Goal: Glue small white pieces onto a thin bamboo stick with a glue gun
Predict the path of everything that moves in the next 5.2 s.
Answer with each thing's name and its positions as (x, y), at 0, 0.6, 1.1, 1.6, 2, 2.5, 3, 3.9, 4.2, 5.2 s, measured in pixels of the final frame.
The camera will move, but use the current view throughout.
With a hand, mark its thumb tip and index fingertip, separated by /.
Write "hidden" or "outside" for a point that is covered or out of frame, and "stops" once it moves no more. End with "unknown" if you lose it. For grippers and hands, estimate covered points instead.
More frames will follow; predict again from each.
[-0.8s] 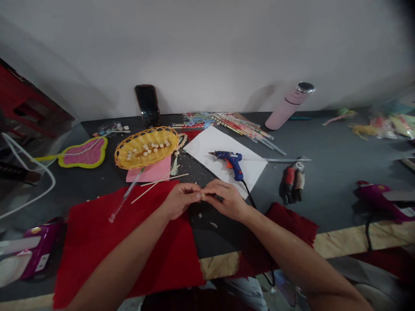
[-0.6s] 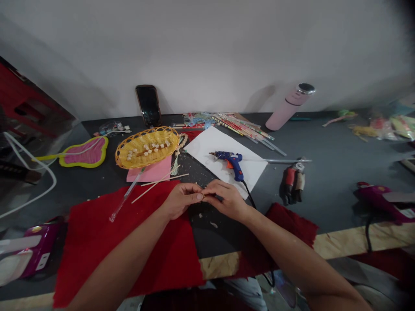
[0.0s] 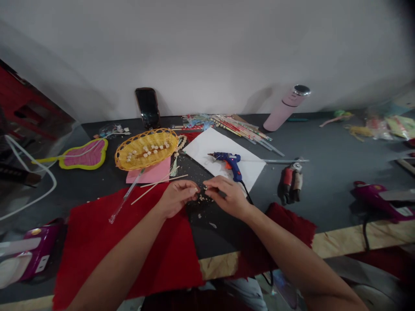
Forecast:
blue hot glue gun: (231, 161) (231, 161) (231, 161) (231, 161) (231, 161) (231, 161) (231, 161) (231, 159) (232, 161) (221, 171)
thin bamboo stick with glued white pieces: (205, 187) (200, 194) (199, 195) (200, 196) (200, 193) (187, 179) (186, 177) (188, 180) (191, 182) (185, 177)
left hand: (196, 191)/(196, 192) (201, 198)/(202, 197) (201, 196)/(200, 197) (201, 198)/(200, 198) (199, 192)/(199, 192) (184, 178)/(184, 179) (183, 176)/(183, 176) (186, 179)/(186, 180) (188, 182)/(188, 182) (182, 178)/(183, 178)
right hand: (208, 192)/(203, 185) (206, 198)/(200, 194) (205, 198)/(198, 193) (205, 199)/(198, 194) (207, 194)/(201, 187) (239, 167)/(238, 167) (214, 189)/(206, 190) (234, 171)/(240, 170) (235, 170)/(240, 173) (221, 188)/(218, 178)

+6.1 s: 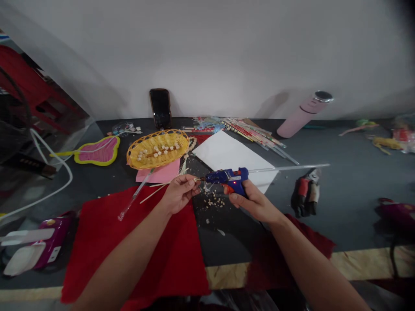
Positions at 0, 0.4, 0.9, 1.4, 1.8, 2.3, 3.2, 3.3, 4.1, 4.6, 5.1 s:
blue hot glue gun: (233, 179) (234, 179) (234, 179) (237, 174) (247, 164) (246, 167) stops
thin bamboo stick with glued white pieces: (196, 181) (197, 181) (196, 181) (197, 181) (196, 181) (196, 180) (197, 180) (197, 180) (205, 192) stops
left hand: (195, 182)/(195, 182) (195, 182)/(196, 182) (194, 181)/(195, 182) (195, 182)/(194, 183) (194, 182)/(193, 183) (194, 180)/(192, 183) (195, 181)/(195, 183) (196, 182)/(195, 184) (206, 194)/(205, 194) stops
right hand: (233, 195)/(230, 188) (232, 195)/(230, 189) (232, 195)/(230, 190) (236, 187)/(234, 183) (246, 173)/(247, 167) (253, 172)/(254, 169) (209, 189)/(204, 189) (209, 188)/(206, 189) (213, 193)/(208, 193) stops

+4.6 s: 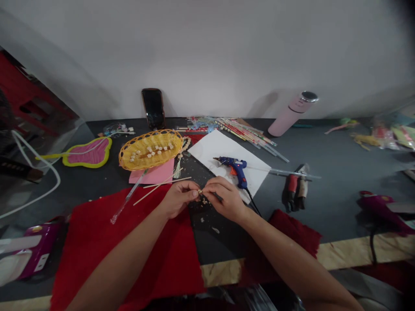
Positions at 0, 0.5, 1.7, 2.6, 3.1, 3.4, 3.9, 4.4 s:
thin bamboo stick with glued white pieces: (198, 191) (198, 192) (200, 195) (200, 195) (209, 185) (207, 187) (205, 190) (200, 195)
right hand: (207, 193)/(203, 193) (207, 193)/(203, 194) (204, 198)/(199, 192) (204, 197)/(199, 193) (211, 187)/(208, 183) (209, 191)/(205, 186) (207, 193)/(203, 188) (204, 197)/(199, 191)

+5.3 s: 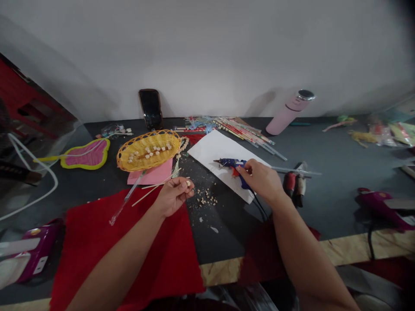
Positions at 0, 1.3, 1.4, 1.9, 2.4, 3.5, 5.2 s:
blue hot glue gun: (238, 166) (242, 154) (237, 157) (219, 169) (213, 177) (210, 182) hidden
thin bamboo stick with glued white pieces: (189, 183) (185, 179) (182, 179) (176, 181) (170, 178) (178, 178) (179, 177)
left hand: (187, 184)/(187, 187) (182, 180)/(184, 181) (181, 180)/(183, 181) (173, 180)/(174, 183) (168, 177)/(170, 179) (175, 176)/(175, 180) (176, 176)/(177, 179)
right hand: (238, 169)/(245, 171) (237, 163)/(234, 163) (230, 167)/(227, 167) (216, 177)/(212, 176) (210, 184)/(203, 188) (209, 190)/(202, 195) unknown

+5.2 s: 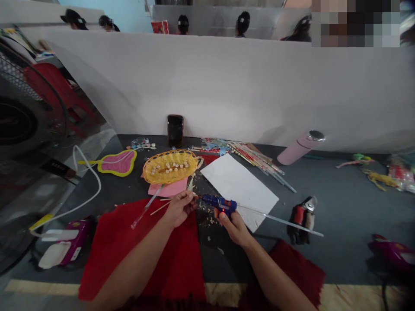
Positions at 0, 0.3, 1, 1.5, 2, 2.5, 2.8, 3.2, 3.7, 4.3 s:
blue hot glue gun: hidden hidden (228, 202) (247, 186) stops
thin bamboo stick with glued white pieces: (195, 196) (194, 195) (195, 194) (197, 195) (197, 196) (198, 197) (197, 196) (201, 200) stops
small white piece: hidden hidden hidden hidden hidden hidden (210, 211) (205, 202) stops
left hand: (193, 195)/(193, 198) (193, 195)/(193, 198) (193, 193)/(193, 196) (193, 193)/(194, 195) (193, 194)/(194, 196) (193, 194)/(195, 196) (195, 195)/(194, 197) (200, 200)/(199, 203) stops

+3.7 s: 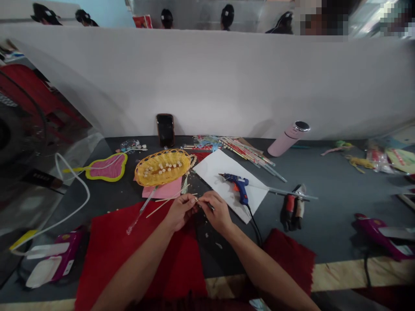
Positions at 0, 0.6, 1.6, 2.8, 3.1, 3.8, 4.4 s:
right hand: (201, 202)/(199, 202) (202, 203)/(199, 204) (202, 203)/(199, 206) (198, 208)/(195, 203) (197, 208)/(195, 205) (199, 207)/(195, 202) (230, 191)/(227, 185)

